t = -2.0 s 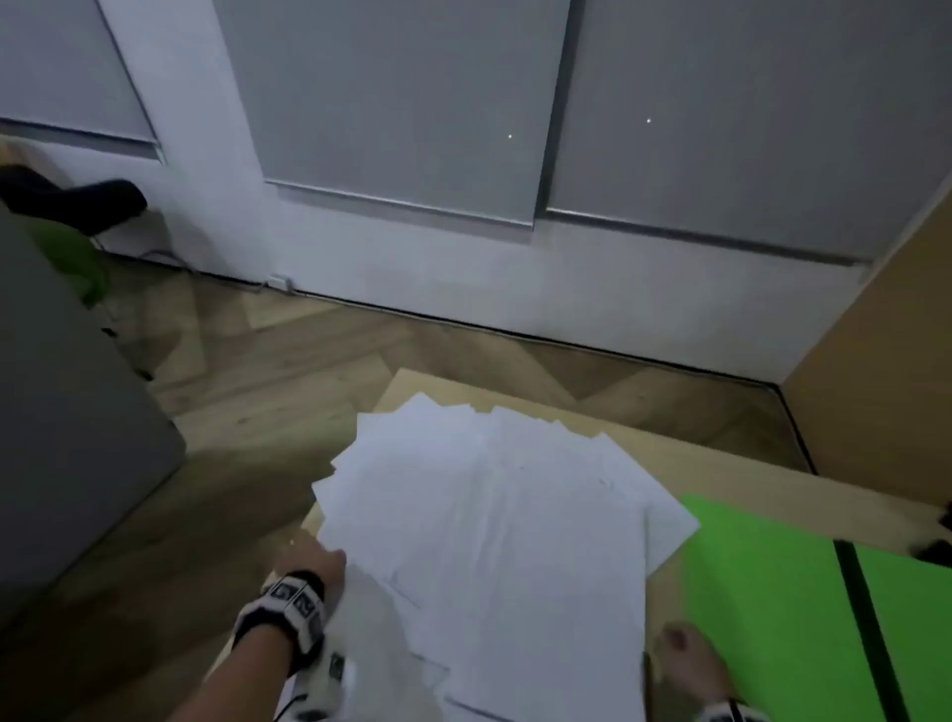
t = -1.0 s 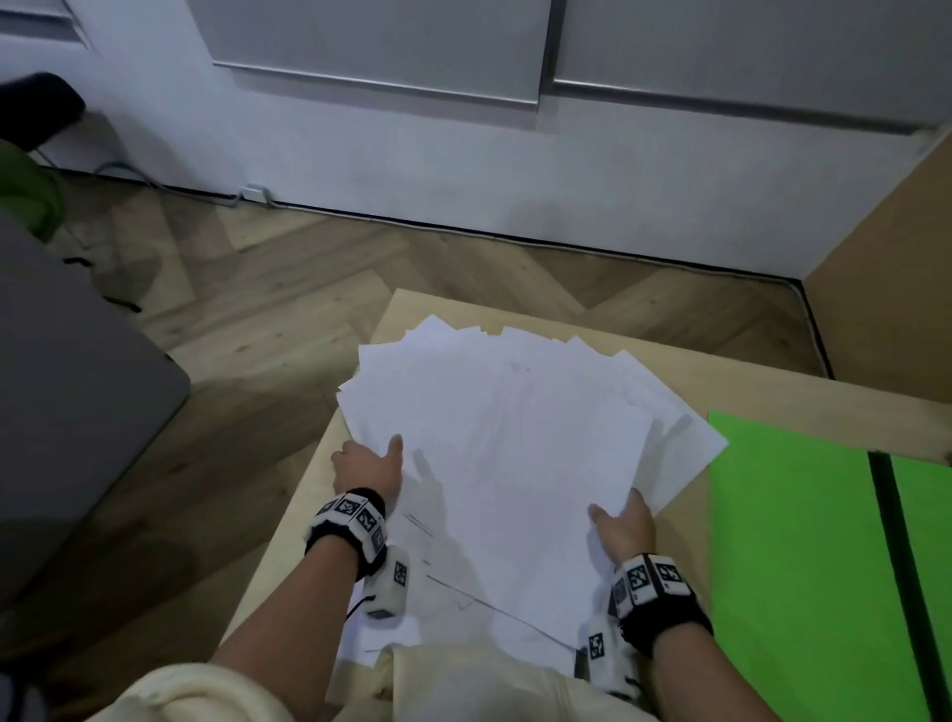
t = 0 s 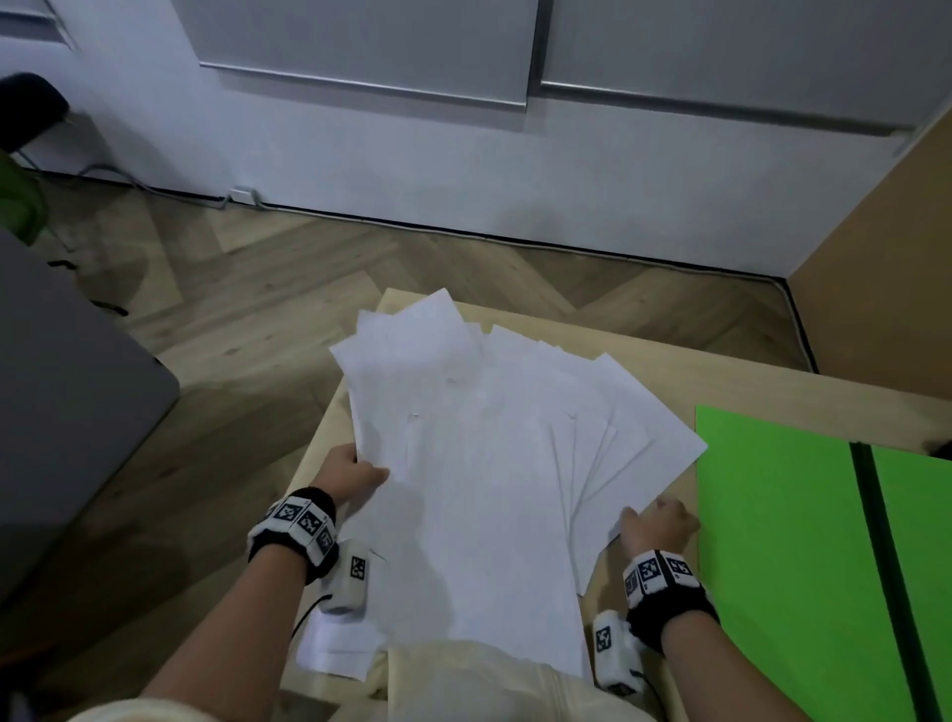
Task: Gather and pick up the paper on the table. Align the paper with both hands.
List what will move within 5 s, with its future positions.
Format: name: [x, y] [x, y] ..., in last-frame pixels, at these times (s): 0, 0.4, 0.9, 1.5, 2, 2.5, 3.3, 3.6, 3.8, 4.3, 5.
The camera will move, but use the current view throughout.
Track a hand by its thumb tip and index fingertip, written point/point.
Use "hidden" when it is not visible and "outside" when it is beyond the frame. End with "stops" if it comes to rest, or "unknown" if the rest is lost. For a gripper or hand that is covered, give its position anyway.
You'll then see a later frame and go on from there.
stack of white paper sheets: [483, 479] [507, 492] [504, 491] [480, 490] [500, 471] [557, 269] [561, 276] [562, 281] [551, 300] [534, 291] [536, 294]
left hand: [382, 474]/[384, 464] [415, 486]/[407, 478] [452, 482]/[435, 465] [430, 490]/[410, 491] [427, 517]/[406, 508] [443, 329]/[438, 320] [470, 354]/[454, 333] [472, 366]/[459, 339] [473, 361]/[467, 332] [442, 311]/[438, 278] [454, 297]/[449, 300]
right hand: [629, 513]/[657, 501] [599, 501]/[600, 486] [562, 487]/[612, 482] [526, 503]/[546, 484] [541, 531]/[538, 537] [626, 373]/[643, 353] [621, 366]/[631, 346] [627, 373]/[635, 343] [629, 395]/[631, 344] [716, 312]/[695, 278] [619, 382]/[622, 323]

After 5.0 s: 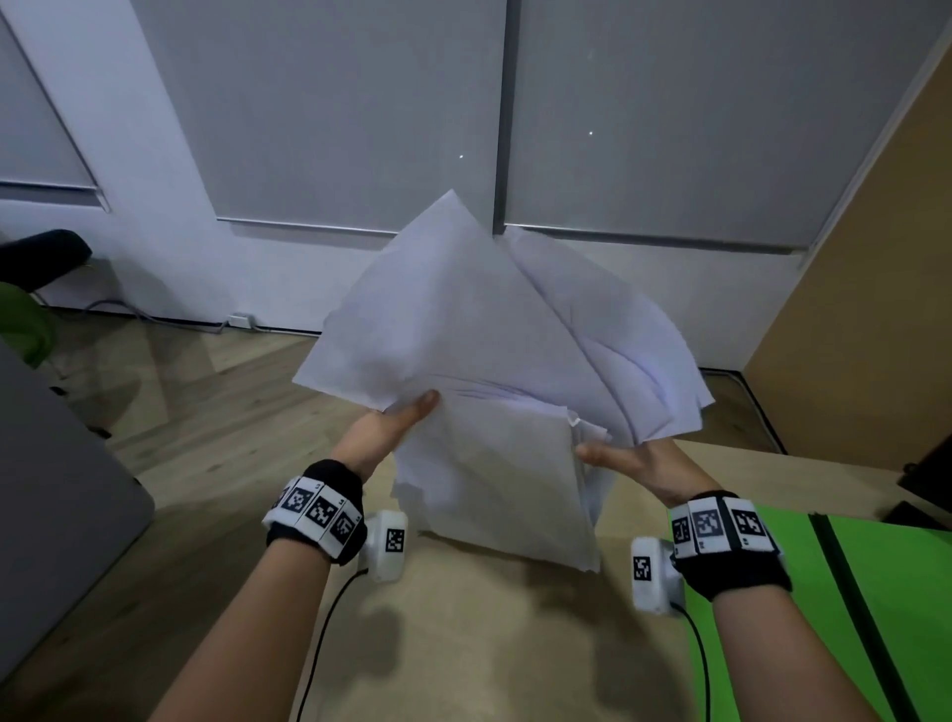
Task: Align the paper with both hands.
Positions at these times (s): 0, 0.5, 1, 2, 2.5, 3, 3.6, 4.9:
stack of white paper sheets: [503, 390] [500, 404] [514, 391] [513, 478] [508, 480] [519, 575] [514, 533] [498, 611]
left hand: [435, 395]/[431, 399] [446, 420]/[441, 412] [461, 409]/[453, 380] [452, 456]/[457, 421] [455, 384]/[462, 392] [463, 418]/[439, 457] [439, 439]/[437, 438] [426, 586]/[430, 557]
right hand: [572, 455]/[571, 408] [559, 454]/[562, 414] [575, 443]/[582, 412] [580, 463]/[579, 419] [581, 431]/[584, 408] [551, 478]/[541, 476] [554, 386]/[564, 382] [548, 568]/[564, 565]

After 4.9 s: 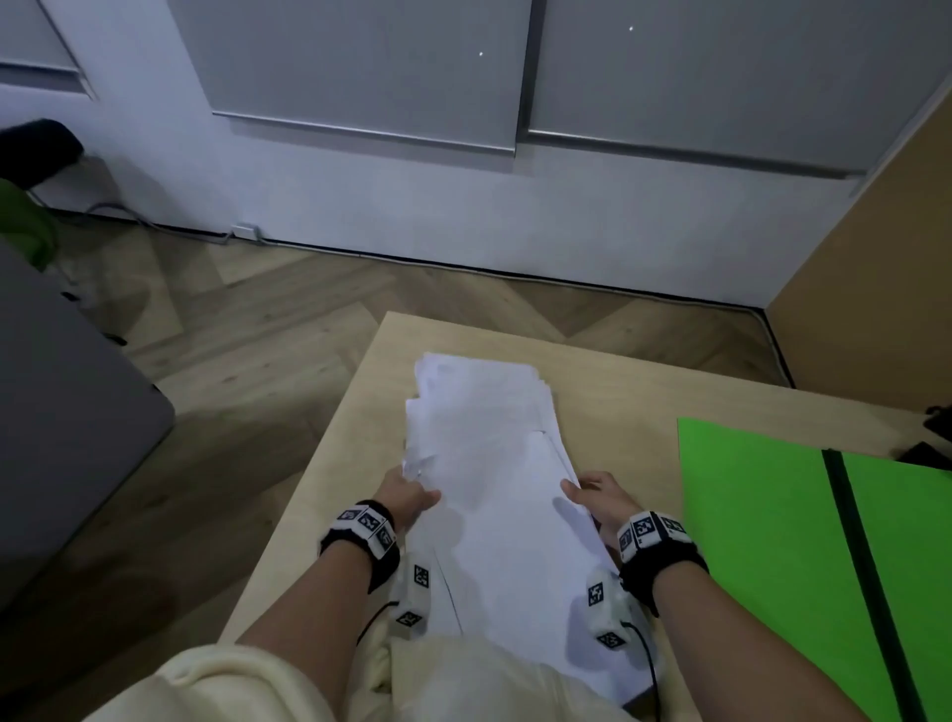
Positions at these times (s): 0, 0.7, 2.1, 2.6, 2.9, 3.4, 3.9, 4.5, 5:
stack of white paper sheets: [506, 521] [549, 327] [549, 382] [535, 385] [534, 375] [547, 388] [529, 392] [510, 419] [512, 419]
left hand: [437, 495]/[441, 469] [493, 323]/[491, 304] [457, 282]/[463, 312] [491, 343]/[487, 339] [491, 334]/[486, 324] [515, 345]/[495, 356] [391, 341]/[395, 337] [430, 375]/[417, 375] [400, 347]/[400, 369]
right hand: [556, 485]/[572, 483] [609, 341]/[625, 316] [660, 315]/[655, 304] [604, 337]/[606, 330] [615, 316]/[609, 311] [602, 326]/[610, 336] [678, 324]/[668, 328] [609, 401]/[605, 396] [618, 386]/[620, 384]

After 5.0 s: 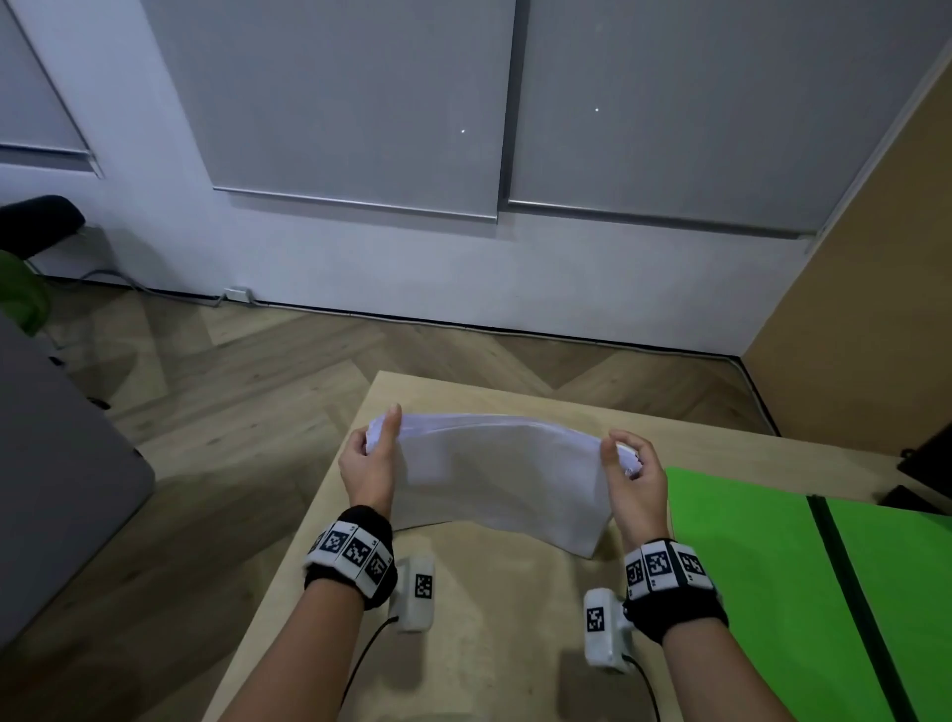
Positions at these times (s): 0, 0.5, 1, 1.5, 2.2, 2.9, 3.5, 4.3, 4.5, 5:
stack of white paper sheets: [503, 476] [503, 476] [505, 465] [506, 475] [524, 429] [515, 461] [527, 449] [527, 459] [530, 459] [592, 521]
left hand: [394, 408]/[393, 430] [405, 406]/[400, 425] [413, 437]/[405, 442] [416, 431]/[412, 436] [422, 357]/[409, 342] [457, 374]/[472, 405] [450, 356]/[462, 388] [493, 407]/[490, 391] [494, 465]/[495, 445] [547, 481]/[540, 477]
right hand: [604, 440]/[605, 438] [616, 440]/[605, 467] [619, 446]/[599, 451] [613, 458]/[603, 460] [616, 411]/[612, 418] [577, 400]/[562, 408] [616, 380]/[575, 396] [585, 409]/[579, 409] [573, 440]/[577, 437] [631, 531]/[629, 514]

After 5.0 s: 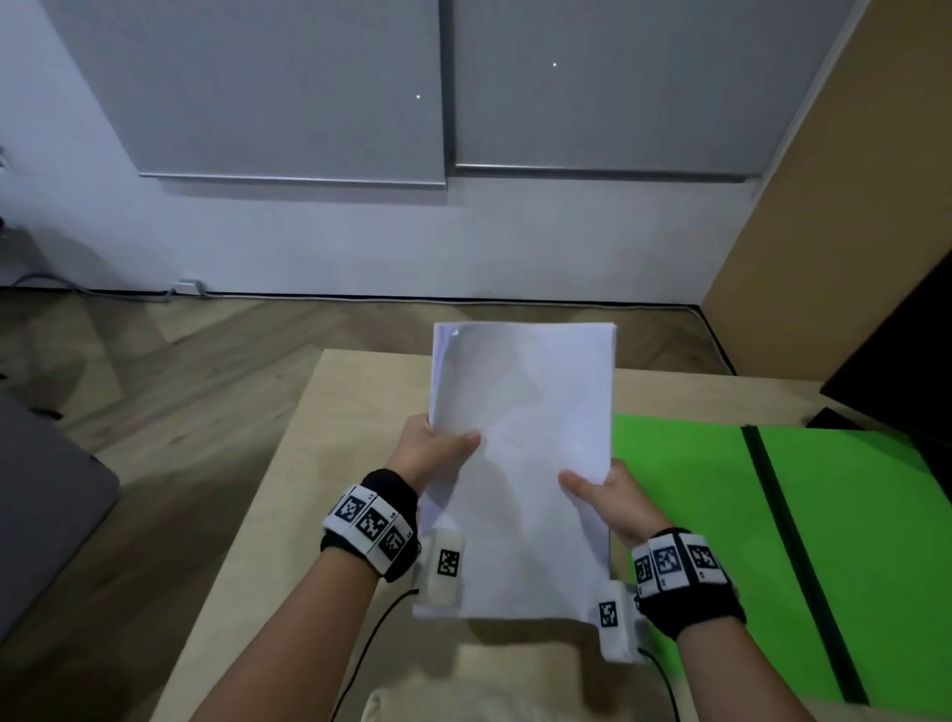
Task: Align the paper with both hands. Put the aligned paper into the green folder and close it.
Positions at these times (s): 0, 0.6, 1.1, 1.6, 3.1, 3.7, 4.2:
stack of white paper sheets: [521, 469] [781, 577] [781, 583] [770, 569] [696, 539] hidden hidden
green folder with black spine: [793, 543] [793, 543] [813, 555] [708, 529] [627, 522] [634, 539] [611, 500]
left hand: [476, 437]/[469, 433] [606, 546]/[605, 551] [649, 536]/[631, 537] [559, 478]/[549, 448] [613, 483]/[612, 480] [575, 545]/[568, 555] [556, 524]/[551, 519]
right hand: [561, 475]/[560, 459] [845, 570]/[878, 574] [860, 594]/[887, 604] [846, 573]/[848, 565] [619, 426]/[622, 398] [733, 571]/[721, 560] [688, 522]/[690, 518]

